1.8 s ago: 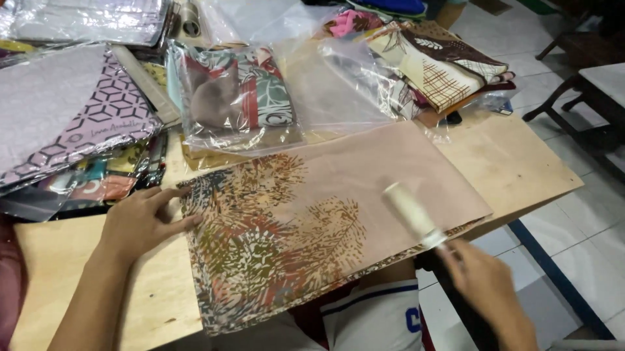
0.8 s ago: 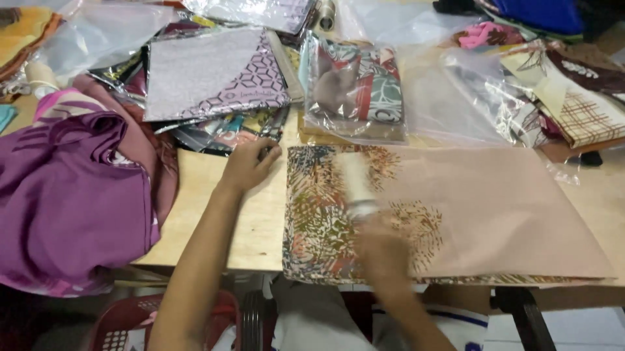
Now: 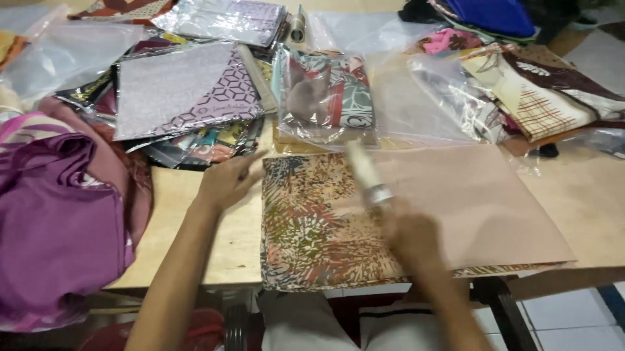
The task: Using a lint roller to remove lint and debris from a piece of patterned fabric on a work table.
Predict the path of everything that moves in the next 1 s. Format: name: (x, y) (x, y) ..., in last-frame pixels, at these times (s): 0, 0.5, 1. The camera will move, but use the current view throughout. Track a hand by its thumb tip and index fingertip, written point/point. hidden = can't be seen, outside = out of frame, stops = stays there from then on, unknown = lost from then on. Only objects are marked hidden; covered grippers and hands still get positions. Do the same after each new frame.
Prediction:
white lint roller: (369, 182) (420, 199) (444, 221)
left hand: (264, 175)/(264, 156) (284, 200)/(278, 170) (283, 199)/(280, 168)
right hand: (383, 219)/(393, 222) (455, 222)/(461, 225) (482, 251)/(491, 240)

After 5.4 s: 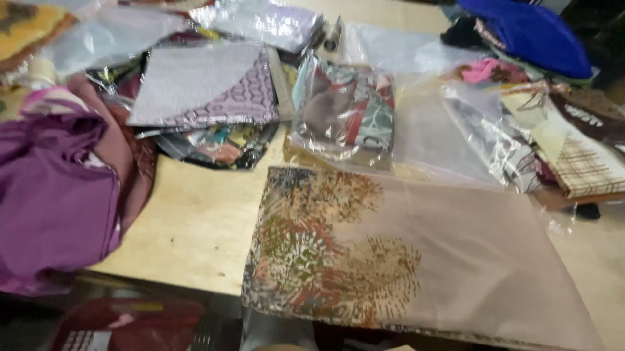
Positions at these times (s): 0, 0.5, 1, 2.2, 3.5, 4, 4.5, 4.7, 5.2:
white lint roller: hidden hidden outside (579, 250) (277, 270) (301, 210) (587, 250) (448, 255) (499, 301)

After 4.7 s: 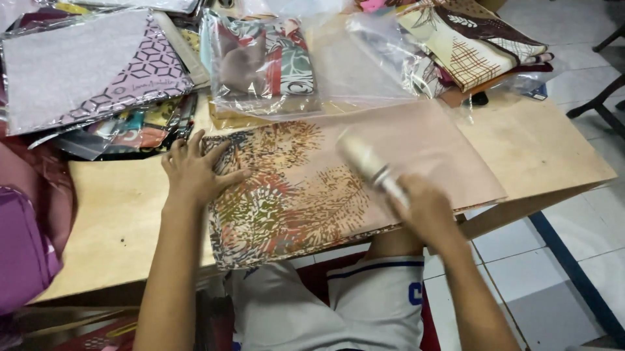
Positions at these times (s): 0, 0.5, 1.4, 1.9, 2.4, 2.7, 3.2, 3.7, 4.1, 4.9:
white lint roller: (371, 167) (416, 185) (482, 148) (443, 130) (433, 181) (396, 169) (254, 163) (340, 174) (299, 195) (509, 175)
left hand: (249, 176)/(229, 147) (251, 178)/(227, 144) (249, 179)/(224, 141) (245, 182)/(220, 142) (244, 180)/(224, 136) (236, 191)/(211, 143) (164, 195)/(161, 169) (116, 188)/(124, 172) (121, 194)/(128, 175) (258, 230)/(235, 194)
right hand: (399, 194)/(406, 183) (434, 216)/(445, 203) (471, 181)/(487, 179) (438, 162)/(447, 151) (441, 218)/(449, 209) (406, 212)/(417, 209) (268, 210)/(275, 188) (339, 218)/(348, 212) (323, 247)/(332, 236) (507, 217)/(518, 206)

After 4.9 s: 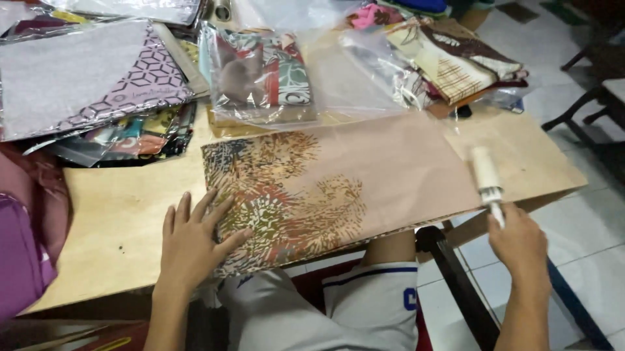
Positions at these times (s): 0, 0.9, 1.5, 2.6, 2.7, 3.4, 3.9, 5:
white lint roller: (487, 181) (449, 68) (406, 70) (406, 70) (406, 70) (406, 70) (406, 70) (312, 127)
beige floral-patterned fabric: (342, 187) (342, 187) (342, 187) (363, 223) (341, 221) (303, 177) (303, 183) (298, 182)
left hand: (252, 235)/(230, 200) (247, 234)/(230, 201) (295, 247)/(299, 234) (109, 209)/(113, 182) (131, 179)/(130, 151) (180, 150)/(163, 144) (175, 150)/(169, 150) (179, 147)/(159, 129)
right hand: (487, 221)/(496, 211) (454, 91)/(485, 76) (366, 229)/(365, 199) (540, 92)/(529, 93) (508, 84)/(497, 88) (405, 109)/(415, 123) (429, 160)/(437, 176) (330, 161)/(341, 172)

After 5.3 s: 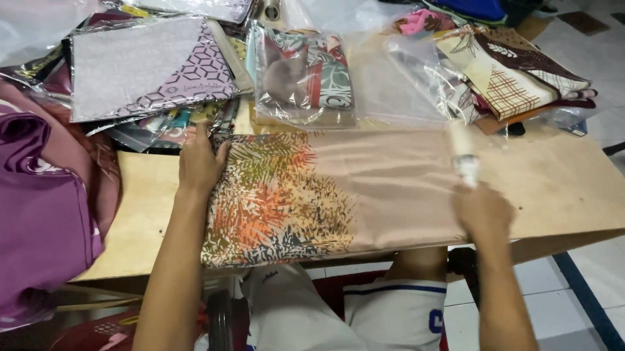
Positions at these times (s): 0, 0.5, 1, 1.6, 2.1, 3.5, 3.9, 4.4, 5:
white lint roller: (464, 153) (455, 194) (471, 222) (223, 234) (246, 173) (502, 81) (458, 105) (462, 112) (462, 112)
left hand: (225, 145)/(208, 124) (226, 142)/(210, 122) (225, 143)/(208, 123) (147, 130)/(159, 134) (133, 135)/(143, 139) (167, 130)/(169, 135) (242, 147)/(238, 139) (364, 254)/(364, 233) (350, 232)/(356, 228)
right hand: (464, 189)/(472, 203) (468, 245)/(471, 258) (484, 271)/(486, 289) (256, 284)/(260, 263) (264, 220)/(263, 193) (497, 123)/(506, 115) (462, 130)/(476, 124) (334, 142)/(338, 131) (334, 139)/(340, 144)

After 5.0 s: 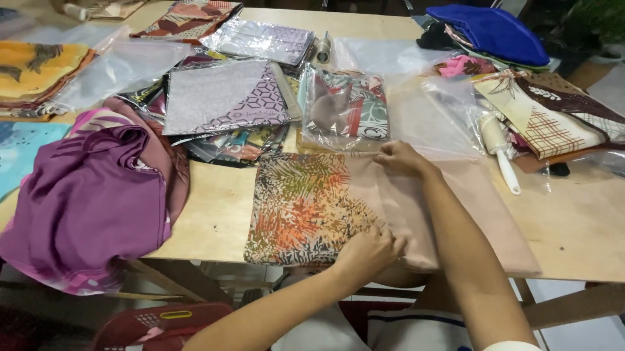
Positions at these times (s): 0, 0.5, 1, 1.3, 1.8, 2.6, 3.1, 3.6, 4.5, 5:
beige floral-patterned fabric: (386, 210) (426, 196) (497, 226) (527, 241) (504, 247) (430, 197) (404, 169) (386, 203) stops
left hand: (383, 244)/(389, 241) (361, 213)/(384, 207) (341, 176)/(365, 170) (369, 200)/(379, 203) (361, 211)/(367, 195) (361, 132)/(359, 91) (326, 188)/(331, 190) (325, 255)/(331, 244) (331, 218)/(319, 190) (345, 195)/(336, 170)
right hand: (373, 160)/(379, 166) (445, 91)/(443, 91) outside/(623, 112) outside outside (562, 129)/(562, 119) (491, 207)/(493, 202) (470, 264)/(465, 255) (548, 196)/(549, 183) (524, 179)/(533, 163)

